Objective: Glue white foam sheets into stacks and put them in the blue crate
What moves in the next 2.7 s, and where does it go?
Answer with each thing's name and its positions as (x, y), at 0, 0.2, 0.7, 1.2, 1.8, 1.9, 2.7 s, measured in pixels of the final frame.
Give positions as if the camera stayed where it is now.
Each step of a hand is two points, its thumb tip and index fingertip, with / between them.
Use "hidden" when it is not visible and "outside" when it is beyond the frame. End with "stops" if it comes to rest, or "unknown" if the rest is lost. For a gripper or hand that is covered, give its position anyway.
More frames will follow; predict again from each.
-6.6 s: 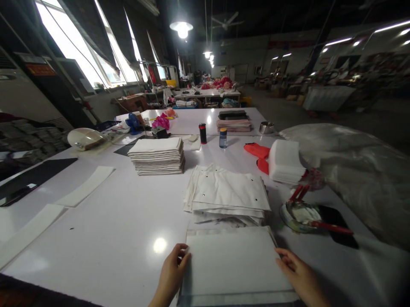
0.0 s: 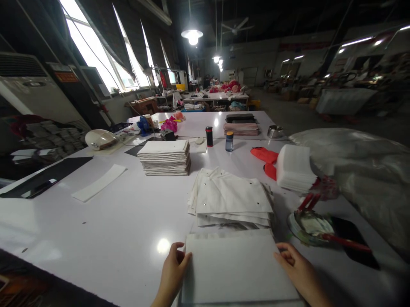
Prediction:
left hand: (189, 252)/(184, 247) (189, 251)/(185, 247) (187, 252)/(184, 248) (189, 252)/(185, 248) (199, 258)/(199, 242) (216, 269)/(216, 245) (224, 279)/(220, 248)
right hand: (276, 254)/(277, 249) (275, 253)/(276, 250) (273, 255)/(273, 249) (273, 254)/(272, 250) (271, 255)/(271, 251) (272, 255)/(272, 251) (249, 258)/(249, 244)

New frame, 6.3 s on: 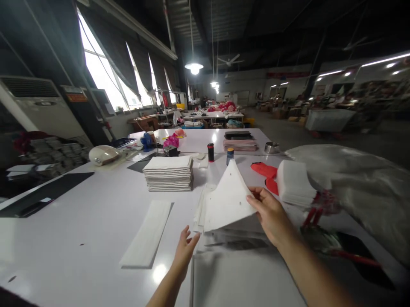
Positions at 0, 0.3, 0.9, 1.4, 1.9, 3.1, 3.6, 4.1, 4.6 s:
white foam sheet: (149, 232) (149, 232) (149, 232) (145, 230) (179, 248) (250, 283) stops
white fabric panel with snaps: (229, 201) (255, 234) (234, 271) (234, 271) (234, 271) hidden hidden hidden hidden
left hand: (196, 232)/(188, 227) (208, 241)/(216, 241) (181, 277)/(176, 264) (126, 260)/(134, 255) (134, 266)/(141, 258) (201, 289)/(197, 283) (199, 291)/(196, 283) (199, 293)/(201, 279) (234, 288)/(229, 263)
right hand: (250, 196)/(249, 191) (308, 225)/(305, 214) unknown

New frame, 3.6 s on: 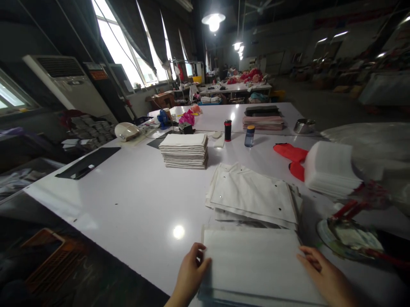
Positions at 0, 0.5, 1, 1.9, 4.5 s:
stack of glued foam and fabric panels: (256, 274) (256, 274) (256, 274) (256, 274) outside
left hand: (208, 258)/(205, 251) (207, 260)/(210, 248) (241, 262)/(238, 240) (236, 260)/(238, 239) (216, 302)/(219, 260)
right hand: (300, 256)/(300, 250) (299, 256)/(298, 250) (299, 255)/(298, 251) (264, 258)/(264, 235) unknown

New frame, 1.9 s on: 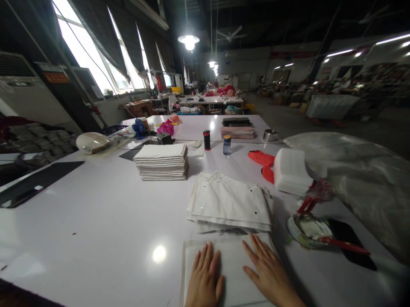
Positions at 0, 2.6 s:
stack of glued foam and fabric panels: (231, 280) (258, 302)
left hand: (219, 275)/(219, 251) outside/(201, 280)

